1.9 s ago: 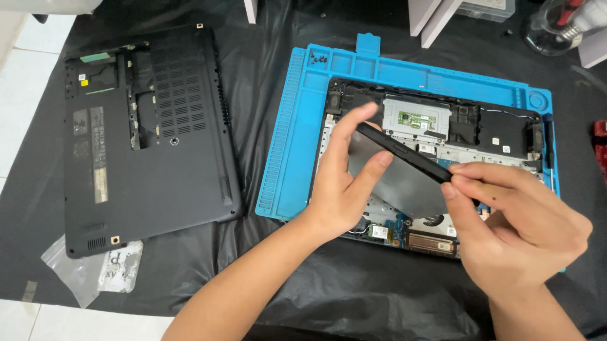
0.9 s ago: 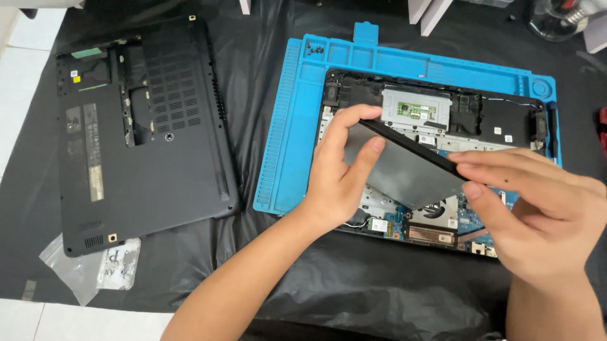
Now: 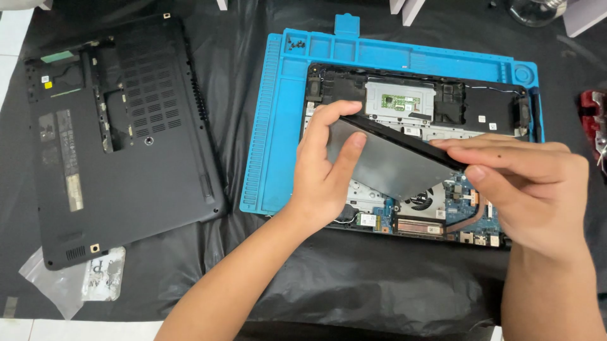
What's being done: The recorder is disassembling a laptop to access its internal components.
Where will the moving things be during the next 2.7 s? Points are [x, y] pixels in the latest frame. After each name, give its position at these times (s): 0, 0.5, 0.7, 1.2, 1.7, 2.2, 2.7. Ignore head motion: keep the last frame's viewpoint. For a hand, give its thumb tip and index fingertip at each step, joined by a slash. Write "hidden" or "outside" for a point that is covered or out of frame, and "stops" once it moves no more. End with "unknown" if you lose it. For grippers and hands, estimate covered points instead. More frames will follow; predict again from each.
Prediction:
silver optical drive: [394, 158] [388, 158] [383, 160] [360, 165] [371, 183] [357, 142] [374, 163]
left hand: [362, 135]/[354, 111] [364, 138]/[360, 118] [360, 142]/[355, 125] [348, 158]/[329, 119] [352, 210]/[331, 135] [290, 133]/[342, 114] [302, 133]/[355, 128]
right hand: [466, 168]/[456, 149] [423, 172]/[451, 165] [415, 164]/[449, 168] [384, 199]/[412, 199] [415, 243]/[418, 240] [376, 215]/[411, 181] [403, 164]/[411, 127]

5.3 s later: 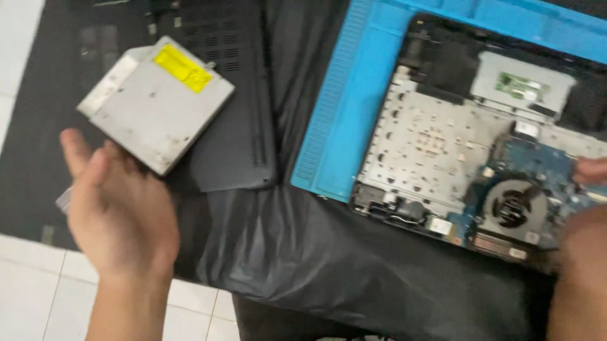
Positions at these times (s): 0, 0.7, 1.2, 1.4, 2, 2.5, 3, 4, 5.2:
opened laptop chassis with motherboard: [503, 147] [503, 147] [498, 155] [495, 155] [499, 161] [492, 158] [504, 149] [498, 201] [368, 183]
left hand: [108, 154]/[65, 131] [381, 240]/[379, 193] [488, 104]/[501, 46] [495, 96]/[492, 39] [502, 70]/[495, 41] [459, 17]/[426, 6] [458, 19]/[430, 22] [527, 115]/[483, 128] [344, 195]/[341, 180]
right hand: outside/[600, 166] outside outside outside outside outside outside outside outside

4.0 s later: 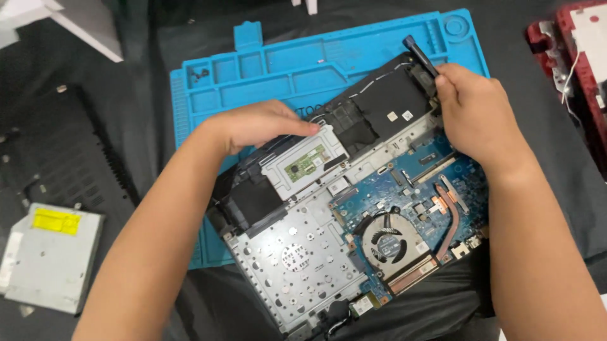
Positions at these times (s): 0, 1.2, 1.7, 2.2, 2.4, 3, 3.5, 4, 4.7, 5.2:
opened laptop chassis with motherboard: [365, 194] [263, 226] [296, 218] [306, 187] [310, 183] [322, 188] [333, 176] [336, 172] [329, 176] [329, 176]
black screwdriver with blue cap: [434, 74] [474, 50] [453, 70] [435, 84] [431, 88] [425, 94] [446, 93] [453, 91] [447, 19] [366, 51]
left hand: [318, 129]/[307, 146] [192, 282]/[191, 265] [253, 291]/[238, 269] [304, 270]/[278, 250] [314, 268]/[289, 244] [322, 295]/[311, 259] [330, 282]/[326, 253] outside/[297, 333] [259, 166]/[254, 135] [281, 193]/[280, 163]
right hand: [438, 79]/[434, 72] [474, 56]/[467, 54] [454, 76]/[445, 79] [438, 90]/[436, 86] [429, 94]/[432, 89] [405, 113]/[425, 90] [418, 108]/[433, 92] [423, 102]/[443, 99] [438, 46]/[429, 47] [361, 30]/[368, 33]

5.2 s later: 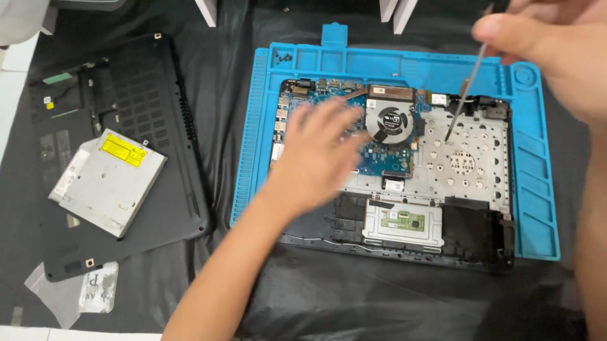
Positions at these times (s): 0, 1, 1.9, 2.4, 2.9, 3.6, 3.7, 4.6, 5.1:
black screwdriver with blue cap: [484, 47] [460, 77] [454, 91] [498, 41] [446, 160] [473, 176] [474, 177] [482, 172] [475, 174]
left hand: [360, 162]/[367, 135] [455, 302]/[491, 280] [436, 258]/[446, 200] [417, 225]/[416, 192] [372, 190]/[374, 185] [385, 183]/[387, 169] [385, 183]/[386, 169] [386, 178]/[386, 173] [391, 176]/[385, 171]
right hand: [487, 28]/[489, 33] [466, 75]/[474, 50] [455, 77]/[463, 33] [471, 61]/[463, 57] [430, 160]/[427, 151] [420, 185]/[418, 173] [421, 186]/[418, 173] [430, 176]/[423, 166] [424, 184]/[415, 170]

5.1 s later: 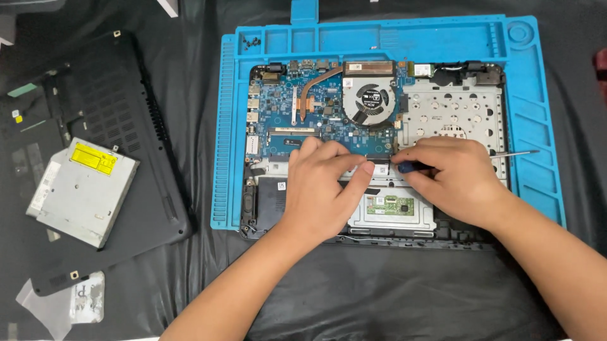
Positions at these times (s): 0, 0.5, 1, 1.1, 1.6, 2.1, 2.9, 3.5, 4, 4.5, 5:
black screwdriver with blue cap: [460, 160] [457, 162] [457, 165] [457, 165] [455, 168] [454, 170] [453, 173] [457, 169] [446, 163] stops
left hand: [369, 169]/[364, 164] [377, 173]/[362, 163] [383, 176]/[362, 166] [383, 176]/[362, 165] [378, 185]/[373, 171] [376, 185]/[370, 174] [374, 187]/[371, 175] [376, 186]/[375, 170] [375, 184]/[374, 170] [385, 194]/[386, 165] [386, 193]/[390, 160]
right hand: [408, 174]/[398, 159] [403, 176]/[394, 160] [398, 178]/[395, 161] [399, 179]/[396, 161] [399, 187]/[377, 165] [395, 191]/[377, 169] [398, 194]/[381, 173] [406, 197]/[389, 169] [475, 169]/[471, 144] [493, 166]/[485, 155] [491, 164]/[491, 156]

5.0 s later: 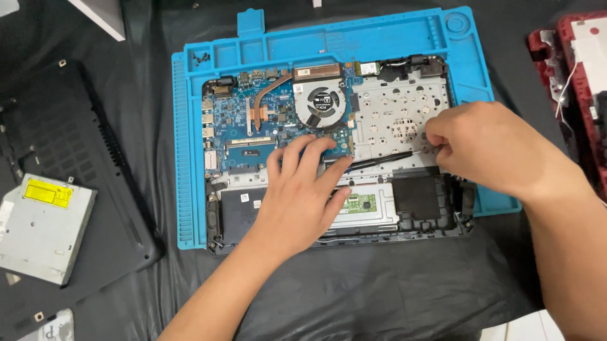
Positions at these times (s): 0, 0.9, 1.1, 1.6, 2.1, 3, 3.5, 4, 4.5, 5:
black screwdriver with blue cap: [404, 155] [405, 158] [405, 157] [406, 157] [404, 159] [379, 152] [347, 143] [373, 188] [468, 177] [388, 12]
left hand: [347, 192]/[346, 160] [337, 188]/[345, 168] [337, 187]/[343, 168] [341, 189]/[342, 171] [344, 189]/[344, 170] [325, 164]/[322, 151] [274, 130]/[286, 121] [327, 160]/[339, 149] [413, 306]/[433, 267] [409, 333]/[449, 316]
right hand: [444, 153]/[443, 145] [443, 156]/[441, 146] [443, 155]/[438, 147] [445, 152]/[443, 147] [441, 155]/[443, 149] [421, 156]/[420, 141] [403, 177]/[397, 162] [359, 196]/[345, 160] [459, 147]/[442, 136] outside

